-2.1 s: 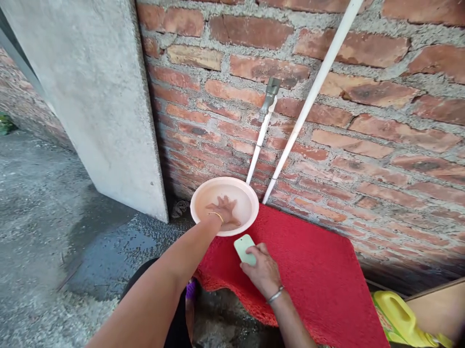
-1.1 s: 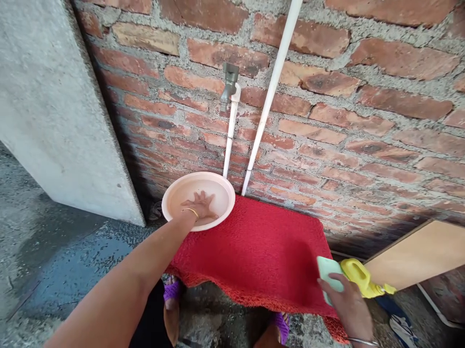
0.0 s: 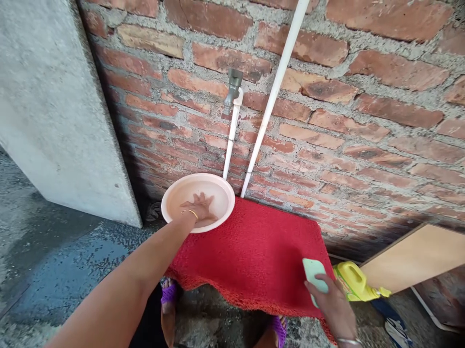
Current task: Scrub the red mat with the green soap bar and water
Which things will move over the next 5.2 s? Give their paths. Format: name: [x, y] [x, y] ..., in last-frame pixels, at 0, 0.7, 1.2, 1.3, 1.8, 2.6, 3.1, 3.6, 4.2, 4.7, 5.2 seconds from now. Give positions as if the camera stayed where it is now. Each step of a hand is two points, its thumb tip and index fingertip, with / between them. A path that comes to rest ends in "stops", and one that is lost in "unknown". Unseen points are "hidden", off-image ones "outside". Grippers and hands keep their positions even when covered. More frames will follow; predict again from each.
green soap bar: [316, 277] [282, 238] [302, 237] [280, 223] [244, 200] [274, 219] [262, 219] [254, 226] [242, 236] [232, 245] [220, 255]
right hand: [310, 280]/[311, 279] [279, 241]/[281, 240] [298, 238]/[302, 237] [277, 226]/[280, 223] [241, 208]/[243, 203] [271, 222]/[273, 222] [259, 226]/[262, 223] unknown

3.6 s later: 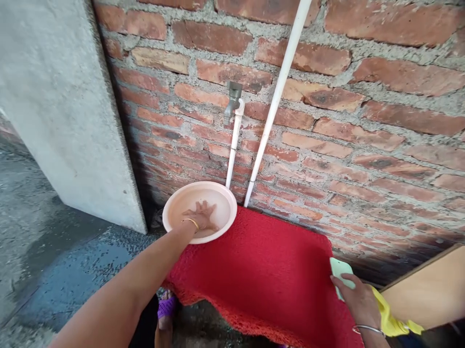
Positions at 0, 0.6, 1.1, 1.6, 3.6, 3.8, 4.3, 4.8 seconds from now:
green soap bar: [256, 239] [243, 249] [232, 258] [219, 269] hidden [258, 279] [228, 265] [367, 326]

